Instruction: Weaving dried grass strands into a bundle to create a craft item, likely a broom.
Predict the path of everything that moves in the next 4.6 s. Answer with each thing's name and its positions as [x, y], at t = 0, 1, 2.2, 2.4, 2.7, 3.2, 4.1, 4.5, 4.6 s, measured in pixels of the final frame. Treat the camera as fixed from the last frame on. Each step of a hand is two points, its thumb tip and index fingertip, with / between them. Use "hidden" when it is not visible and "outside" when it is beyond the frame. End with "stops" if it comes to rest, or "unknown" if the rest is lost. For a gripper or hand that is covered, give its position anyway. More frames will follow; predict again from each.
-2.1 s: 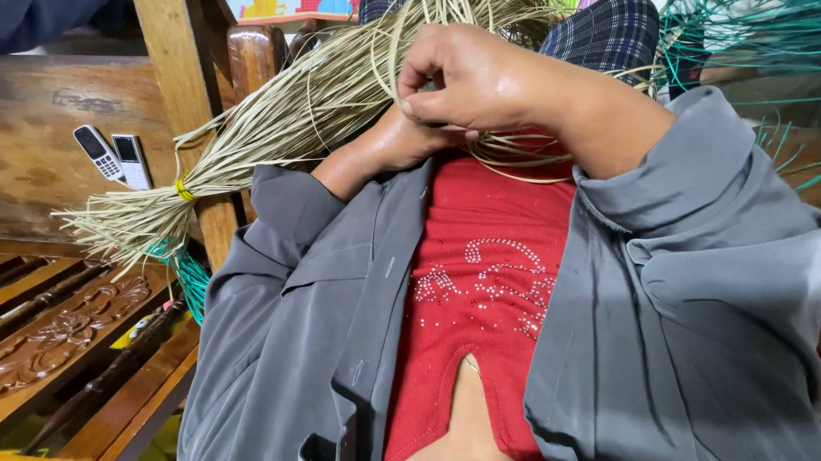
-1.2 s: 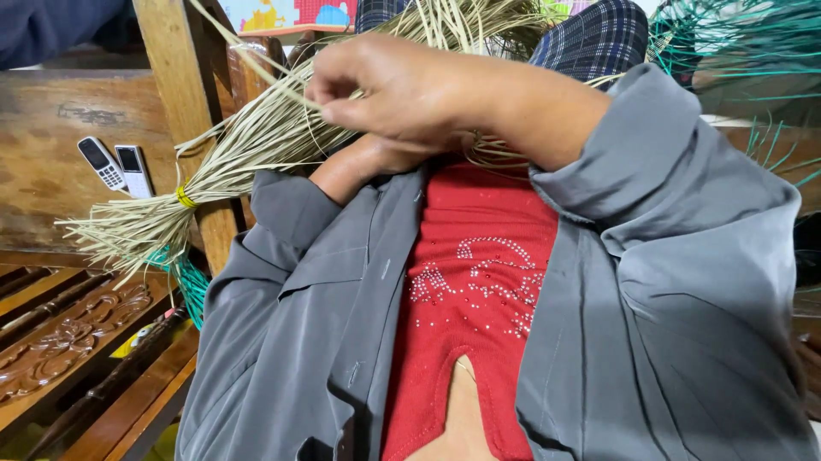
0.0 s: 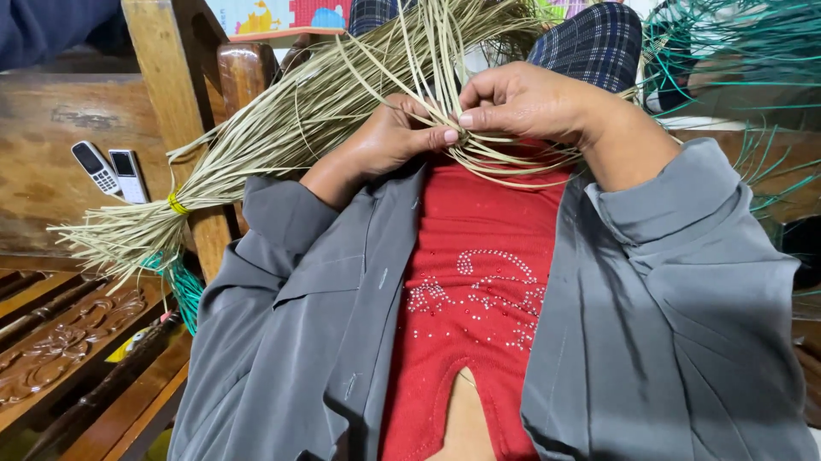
partly woven bunch of dried grass strands: [460, 129] [465, 133] [452, 147] [454, 138] [456, 133] [455, 132] [438, 133] stops
left hand: [451, 140]/[460, 131] [454, 140]/[460, 134] [445, 146]/[442, 142] [447, 135]/[444, 133] [442, 131]/[446, 128] [443, 130]/[446, 128] [417, 128]/[421, 133] [422, 122]/[420, 133] [424, 124]/[422, 135]
right hand: [468, 123]/[465, 124] [483, 121]/[490, 135] [471, 176]/[469, 162] [479, 148]/[474, 145] [479, 131]/[482, 139] [472, 140]/[479, 136] [458, 133]/[476, 150] stops

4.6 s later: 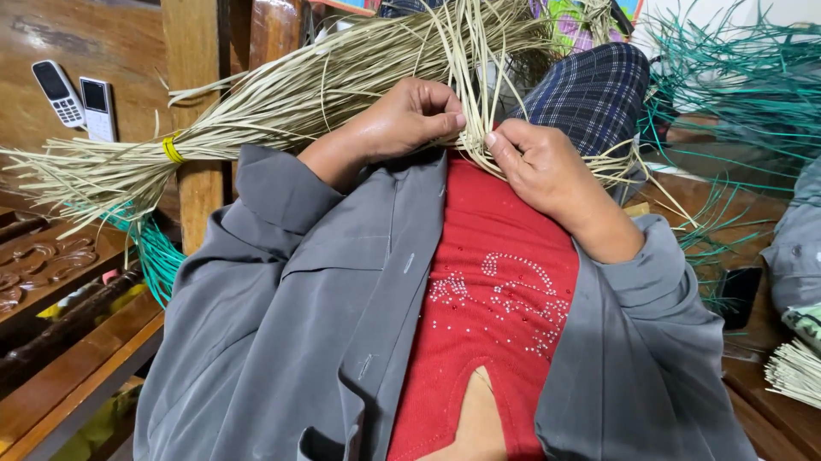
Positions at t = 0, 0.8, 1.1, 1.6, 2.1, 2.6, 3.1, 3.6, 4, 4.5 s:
left hand: [461, 123]/[456, 134] [459, 121]/[453, 133] [463, 124]/[457, 136] [461, 132]/[462, 140] [461, 128]/[456, 144] [462, 140]/[471, 140] [478, 150]/[478, 142] [479, 152]/[480, 142] [474, 155]/[477, 141] [473, 159]/[476, 143]
right hand: [493, 142]/[506, 161] [492, 144]/[481, 126] [493, 143]/[483, 122] [494, 146]/[482, 123] [494, 148]/[482, 135] [500, 149]/[487, 129] [488, 153]/[488, 139] [481, 160]/[490, 137] [485, 158]/[478, 128] [490, 150]/[473, 138]

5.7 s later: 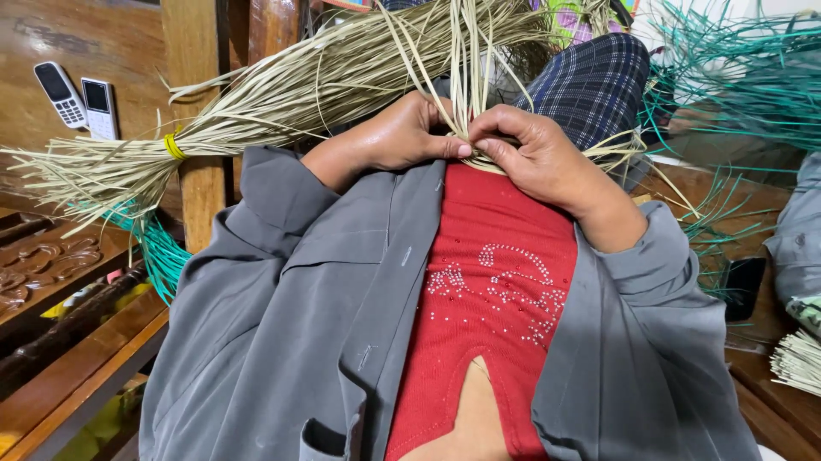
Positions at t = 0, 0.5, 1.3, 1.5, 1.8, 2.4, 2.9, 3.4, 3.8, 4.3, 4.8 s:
partly woven bunch of dried grass strands: [467, 143] [466, 141] [457, 139] [457, 139] [455, 139] [458, 139] [460, 136] [460, 136] [456, 136] [456, 132] [454, 127]
left hand: [468, 161]/[476, 143] [466, 123]/[461, 151] [434, 143]/[434, 140] [436, 144]/[437, 139] [434, 144]/[434, 139] [433, 144]/[430, 131] [438, 139]/[436, 128] [444, 135]/[437, 130] [437, 140]/[433, 144] [434, 134]/[431, 130] [430, 123]/[428, 122]

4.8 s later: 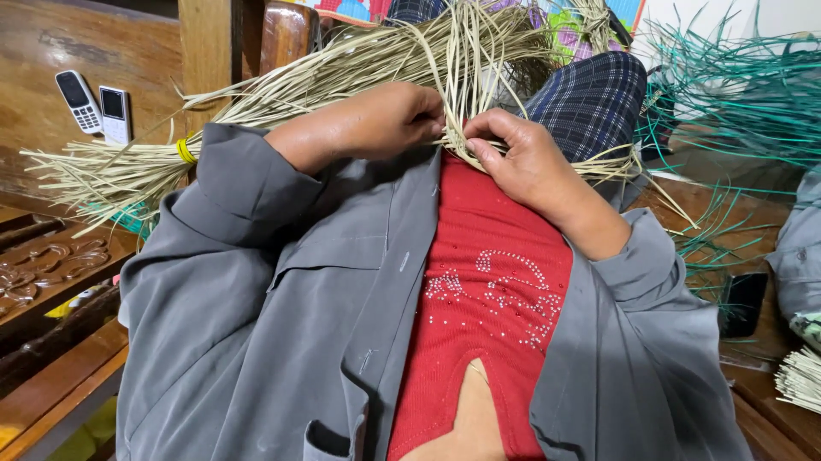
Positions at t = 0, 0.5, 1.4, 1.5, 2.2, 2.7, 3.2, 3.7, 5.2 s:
right hand: [474, 147]/[468, 136] [470, 147]/[464, 132] [474, 156]/[447, 143] [474, 156]/[448, 144] [476, 150]/[443, 137] [475, 150]/[440, 136] [472, 147]/[440, 132] [465, 144]/[439, 132] [452, 146]/[450, 138]

